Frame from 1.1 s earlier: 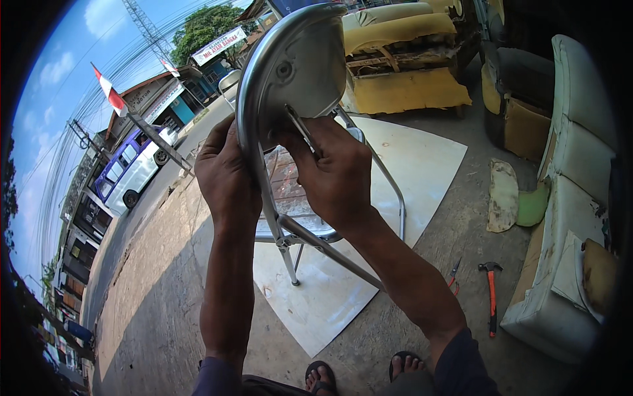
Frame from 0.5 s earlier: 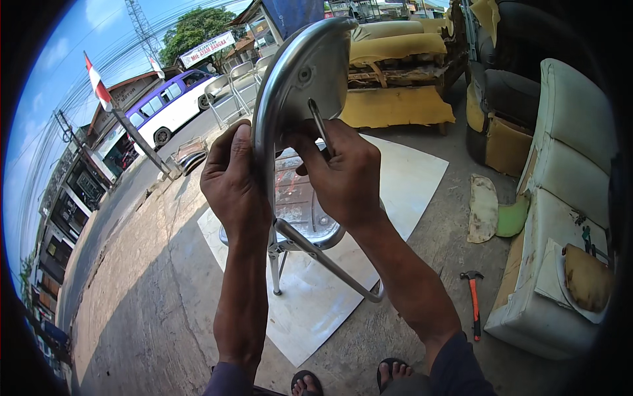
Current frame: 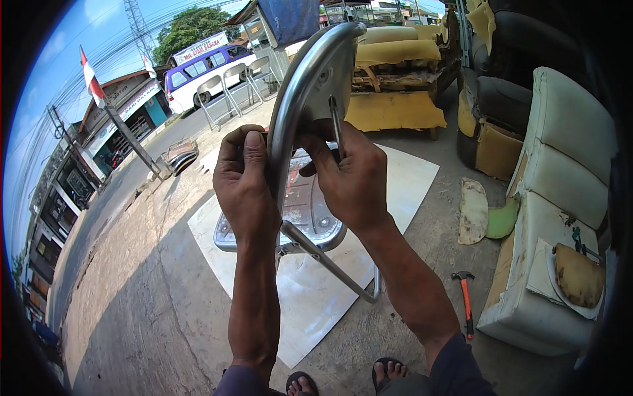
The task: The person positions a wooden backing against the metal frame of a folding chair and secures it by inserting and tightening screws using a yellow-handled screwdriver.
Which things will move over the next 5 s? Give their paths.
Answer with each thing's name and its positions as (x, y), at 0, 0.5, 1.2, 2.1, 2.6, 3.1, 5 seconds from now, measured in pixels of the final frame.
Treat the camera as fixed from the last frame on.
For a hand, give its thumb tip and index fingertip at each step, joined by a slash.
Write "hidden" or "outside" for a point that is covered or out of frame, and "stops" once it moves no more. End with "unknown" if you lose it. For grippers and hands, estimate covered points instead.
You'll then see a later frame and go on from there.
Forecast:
yellow-handled screwdriver: (340, 148) (308, 160) (319, 148) (346, 164) (341, 156) (357, 150) (440, 332)
left hand: (251, 135)/(259, 131) (241, 150)/(246, 141) (235, 167)/(244, 151) (277, 174)/(268, 154) (284, 174)/(271, 149) (293, 172)/(279, 149) (325, 237)/(303, 211)
right hand: (309, 142)/(310, 136) (296, 154)/(303, 131) (294, 149)/(306, 136) (312, 154)/(308, 138) (311, 149)/(309, 143) (312, 149)/(309, 153) (432, 323)/(434, 320)

